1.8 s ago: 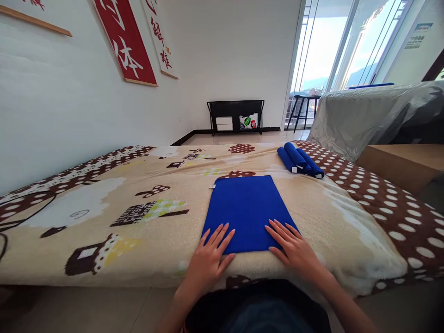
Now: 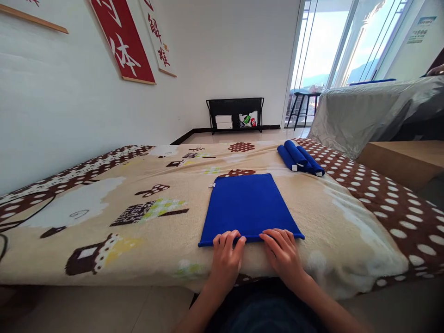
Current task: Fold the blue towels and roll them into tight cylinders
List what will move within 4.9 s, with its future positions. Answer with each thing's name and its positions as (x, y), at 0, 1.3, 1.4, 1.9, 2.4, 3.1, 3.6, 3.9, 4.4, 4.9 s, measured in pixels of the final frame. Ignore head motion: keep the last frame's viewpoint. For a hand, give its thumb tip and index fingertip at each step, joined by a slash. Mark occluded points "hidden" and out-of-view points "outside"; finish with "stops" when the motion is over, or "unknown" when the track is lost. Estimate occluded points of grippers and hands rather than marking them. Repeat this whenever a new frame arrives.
left hand: (238, 243)/(245, 239) (202, 256)/(210, 241) (201, 255)/(209, 241) (198, 247)/(202, 245) (201, 240)/(202, 238) (243, 237)/(247, 232) (209, 249)/(217, 238) (201, 246)/(208, 239) (202, 239)/(208, 234) (201, 242)/(206, 236)
right hand: (268, 242)/(259, 237) (296, 247)/(284, 231) (302, 244)/(290, 231) (306, 241)/(299, 236) (301, 231)/(297, 227) (259, 235)/(256, 236) (292, 240)/(280, 231) (302, 239)/(290, 231) (301, 234)/(294, 228) (300, 235)/(294, 230)

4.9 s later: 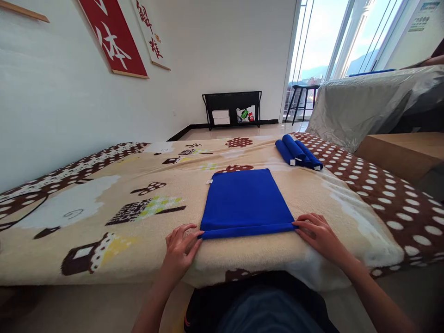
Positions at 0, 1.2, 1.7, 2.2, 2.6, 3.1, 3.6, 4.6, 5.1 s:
left hand: (198, 239)/(203, 233) (237, 240)/(246, 231) (242, 241)/(250, 228) (214, 237)/(219, 224) (234, 232)/(233, 217) (200, 240)/(208, 230) (199, 236)/(207, 230) (243, 234)/(249, 220) (231, 238)/(238, 223)
right hand: (298, 230)/(292, 225) (265, 235)/(256, 231) (257, 239)/(249, 226) (275, 230)/(272, 218) (262, 227)/(260, 212) (297, 230)/(287, 221) (296, 226)/(288, 217) (260, 232)/(253, 218) (267, 234)/(262, 217)

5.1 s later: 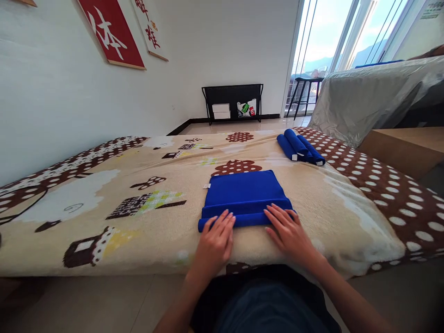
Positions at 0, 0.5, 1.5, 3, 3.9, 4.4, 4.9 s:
left hand: (231, 232)/(239, 218) (216, 232)/(219, 214) (202, 224)/(206, 217) (245, 224)/(250, 213) (229, 223)/(232, 214) (245, 216)/(247, 208) (230, 214)/(232, 210)
right hand: (267, 229)/(263, 212) (282, 221)/(280, 205) (292, 211)/(285, 206) (251, 222)/(247, 213) (270, 212)/(269, 204) (252, 213)/(250, 206) (260, 210)/(260, 205)

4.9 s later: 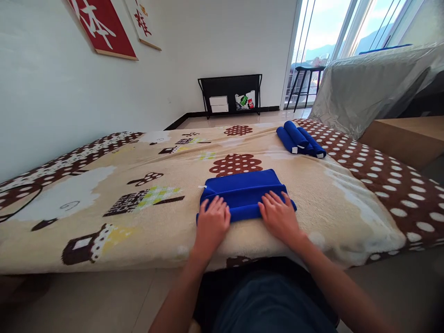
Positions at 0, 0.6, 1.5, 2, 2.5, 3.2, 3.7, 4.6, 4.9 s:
left hand: (228, 209)/(230, 205) (230, 205)/(229, 199) (201, 228)/(208, 217) (200, 216)/(204, 207) (211, 216)/(221, 204) (215, 209)/(216, 206) (220, 209)/(221, 203) (213, 202)/(214, 197) (212, 198)/(214, 193)
right hand: (259, 205)/(259, 199) (266, 197)/(266, 194) (295, 215)/(285, 206) (291, 204)/(285, 194) (282, 205)/(272, 197) (271, 201)/(269, 196) (267, 201)/(267, 194) (278, 187)/(278, 184) (270, 188)/(264, 183)

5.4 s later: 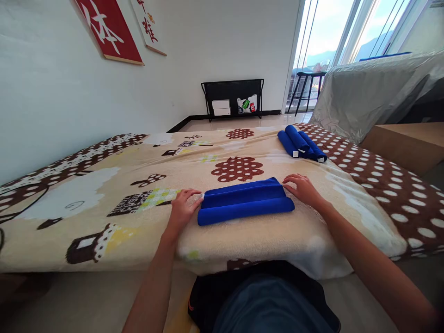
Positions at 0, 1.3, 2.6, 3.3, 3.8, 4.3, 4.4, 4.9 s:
blue towel: (243, 202) (243, 192) (240, 182) stops
left hand: (201, 199)/(201, 196) (222, 201)/(224, 190) (227, 188)/(235, 177) (227, 192)/(226, 180) (222, 192)/(224, 182) (232, 190)/(233, 179) (226, 191)/(228, 180) (212, 189)/(212, 183)
right hand: (284, 186)/(282, 186) (267, 196)/(262, 183) (256, 182)/(248, 174) (261, 185)/(258, 174) (264, 184)/(257, 171) (256, 185)/(251, 175) (262, 184)/(256, 175) (271, 178)/(267, 176)

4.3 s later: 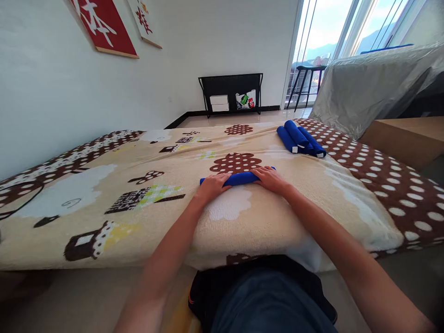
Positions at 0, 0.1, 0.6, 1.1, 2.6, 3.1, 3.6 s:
blue towel: (239, 179) (239, 178) (236, 177) (238, 168) hidden (337, 130) (329, 84)
left hand: (231, 186)/(232, 175) (225, 187)/(226, 176) (210, 186)/(210, 180) (207, 180)/(211, 174) (264, 208)/(261, 191) (258, 204)/(261, 192) (254, 205)/(258, 195)
right hand: (254, 181)/(250, 172) (261, 180)/(255, 171) (270, 174)/(265, 172) (269, 162)/(265, 158) unknown

